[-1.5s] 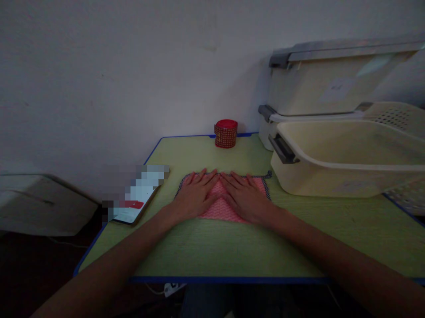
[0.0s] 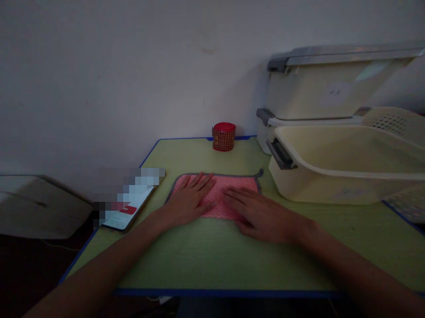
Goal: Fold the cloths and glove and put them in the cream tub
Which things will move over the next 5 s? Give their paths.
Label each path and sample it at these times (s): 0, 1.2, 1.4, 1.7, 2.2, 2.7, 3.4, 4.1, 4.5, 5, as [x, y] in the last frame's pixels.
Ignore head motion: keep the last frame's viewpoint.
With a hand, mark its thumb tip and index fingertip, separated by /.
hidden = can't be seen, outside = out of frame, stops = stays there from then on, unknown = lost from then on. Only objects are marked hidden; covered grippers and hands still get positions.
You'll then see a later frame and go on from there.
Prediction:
pink cloth with checkered trim: [216, 196] [229, 185] [219, 196] [217, 204] [222, 230] [224, 233] [226, 234] [229, 239] [232, 244] [222, 210]
left hand: [214, 201]/[217, 180] [182, 162]/[181, 161] [189, 169]/[186, 171] [191, 166]/[190, 171] [222, 196]/[219, 203] [221, 201]/[224, 207] [219, 201]/[221, 207] [227, 207]/[219, 210] [221, 202]/[219, 211] [200, 178]/[194, 186]
right hand: [237, 222]/[221, 198] [286, 168]/[290, 169] [259, 183]/[247, 177] [244, 186]/[244, 165] [221, 211]/[231, 200] [229, 192]/[227, 202] [227, 196]/[227, 198] [224, 203]/[223, 205] [227, 206]/[233, 206] [243, 177]/[252, 185]

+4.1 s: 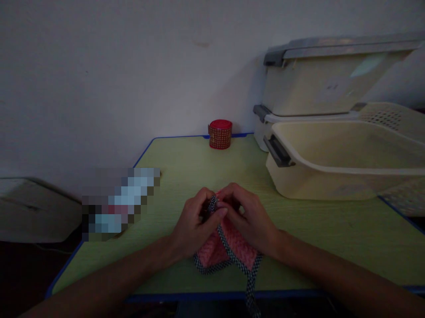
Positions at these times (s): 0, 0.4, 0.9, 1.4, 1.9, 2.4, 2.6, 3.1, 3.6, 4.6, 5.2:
pink cloth with checkered trim: [226, 240] [229, 245] [218, 211] [221, 198] [224, 201] [224, 202] [224, 198] [223, 198] [225, 199] [221, 196] [221, 188]
left hand: [224, 207]/[215, 210] [217, 203]/[214, 211] [194, 178]/[189, 186] [194, 171]/[188, 178] [204, 186]/[197, 174] [204, 187]/[208, 183] [230, 230]/[238, 208] [217, 213]/[237, 211] [223, 263]/[244, 220] [216, 215]/[223, 188] [211, 202]/[215, 188]
right hand: [220, 203]/[219, 205] [223, 206]/[230, 206] [239, 176]/[248, 183] [242, 169]/[253, 168] [234, 185]/[235, 167] [233, 188]/[229, 193] [228, 196]/[225, 198] [230, 203]/[224, 198] [240, 222]/[224, 186] [239, 214]/[226, 211] [232, 190]/[228, 192]

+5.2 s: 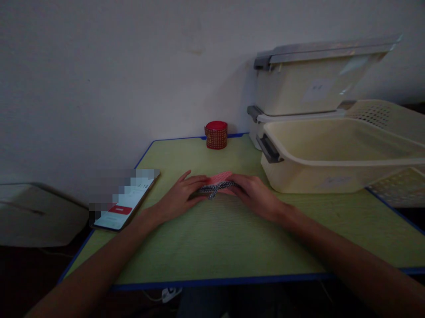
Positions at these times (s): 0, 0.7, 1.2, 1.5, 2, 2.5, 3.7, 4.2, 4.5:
pink cloth with checkered trim: [217, 185] [208, 220] stops
left hand: [208, 198]/[212, 186] [198, 195]/[199, 192] [215, 196]/[229, 193] [215, 196]/[224, 194] [209, 198]/[215, 196] [210, 200]/[220, 194] [207, 198]/[204, 199] [216, 194]/[222, 188] [218, 191]/[218, 188]
right hand: [227, 186]/[223, 188] [230, 212]/[227, 195] [231, 193]/[230, 193] [229, 192]/[229, 192] [228, 193]/[227, 189] [229, 193]/[227, 192] [225, 208]/[221, 208] unknown

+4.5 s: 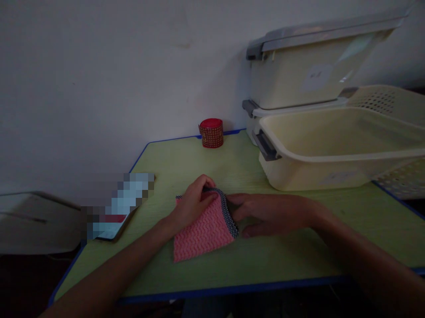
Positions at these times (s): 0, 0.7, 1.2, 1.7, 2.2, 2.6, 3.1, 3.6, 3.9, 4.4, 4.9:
pink cloth with checkered trim: [205, 226] [213, 231] [211, 210] [214, 197] [217, 191] [219, 188] [216, 181] [217, 184] [218, 184] [217, 185] [220, 186]
left hand: [215, 192]/[214, 190] [220, 210]/[223, 197] [227, 212]/[216, 180] [212, 190]/[205, 175] [214, 201]/[218, 180] [218, 220]/[217, 180] [204, 192]/[212, 187] [205, 181]/[202, 189] [205, 180]/[197, 178] [200, 180]/[197, 169] [206, 184]/[216, 179]

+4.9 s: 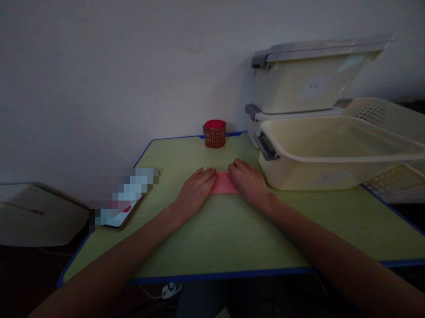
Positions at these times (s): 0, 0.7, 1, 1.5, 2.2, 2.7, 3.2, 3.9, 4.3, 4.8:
pink cloth with checkered trim: [221, 184] [216, 185] [218, 184] [219, 185] [214, 178] [216, 175] stops
left hand: [208, 180]/[217, 176] [210, 186]/[217, 174] [218, 197]/[217, 174] [218, 197]/[218, 175] [204, 169]/[199, 179] [209, 180]/[205, 174] [207, 173]/[201, 166] [204, 173]/[209, 169] [210, 182]/[211, 167] [208, 178]/[205, 159]
right hand: [234, 172]/[231, 174] [212, 194]/[215, 173] [219, 194]/[220, 172] [231, 190]/[218, 174] [222, 173]/[222, 177] [223, 177]/[224, 174] [228, 172]/[230, 162] [226, 176]/[218, 167] [226, 182]/[217, 161] [225, 179]/[219, 155]

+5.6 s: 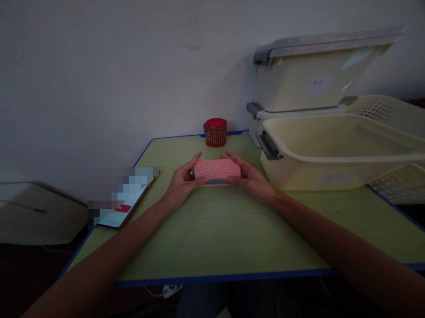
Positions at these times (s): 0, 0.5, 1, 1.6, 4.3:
pink cloth with checkered trim: [216, 171] [217, 172] [220, 174] [219, 171] [290, 175]
left hand: [209, 178]/[201, 153] [210, 180]/[193, 149] [211, 184]/[204, 160] [216, 186]/[208, 168] [248, 191]/[259, 168]
right hand: [227, 179]/[223, 151] [228, 181]/[223, 161] [226, 187]/[217, 172] [223, 182]/[220, 175] [295, 169]/[302, 176]

